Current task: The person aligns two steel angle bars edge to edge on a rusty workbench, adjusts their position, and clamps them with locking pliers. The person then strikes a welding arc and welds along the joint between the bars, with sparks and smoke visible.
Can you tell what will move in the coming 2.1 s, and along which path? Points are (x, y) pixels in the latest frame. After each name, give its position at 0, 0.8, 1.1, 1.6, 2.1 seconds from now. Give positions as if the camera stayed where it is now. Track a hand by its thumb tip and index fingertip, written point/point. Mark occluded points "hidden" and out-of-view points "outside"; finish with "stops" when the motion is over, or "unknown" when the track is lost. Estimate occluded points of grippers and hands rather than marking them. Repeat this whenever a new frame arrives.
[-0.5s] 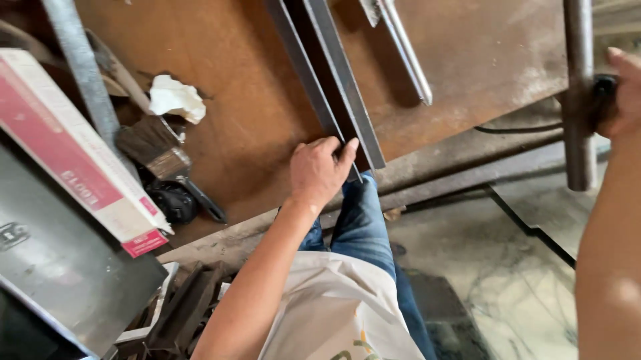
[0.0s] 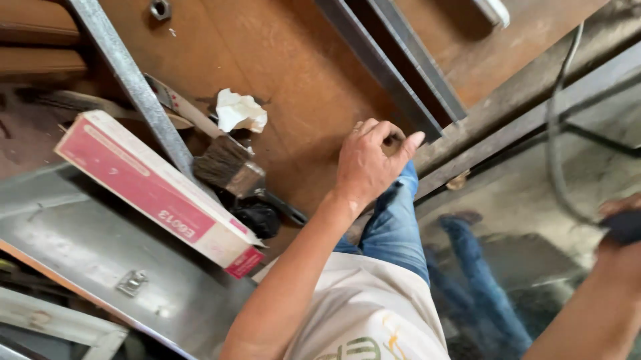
welding electrode holder with rod: (625, 226) (359, 165) (358, 157) (356, 158) (340, 158)
left hand: (417, 139)/(396, 145) (320, 184)/(332, 165) (320, 175)/(331, 165) stops
right hand: outside/(632, 219) (338, 199)/(342, 187) (336, 193)/(342, 184) (335, 190)/(340, 187) (325, 190)/(330, 187)

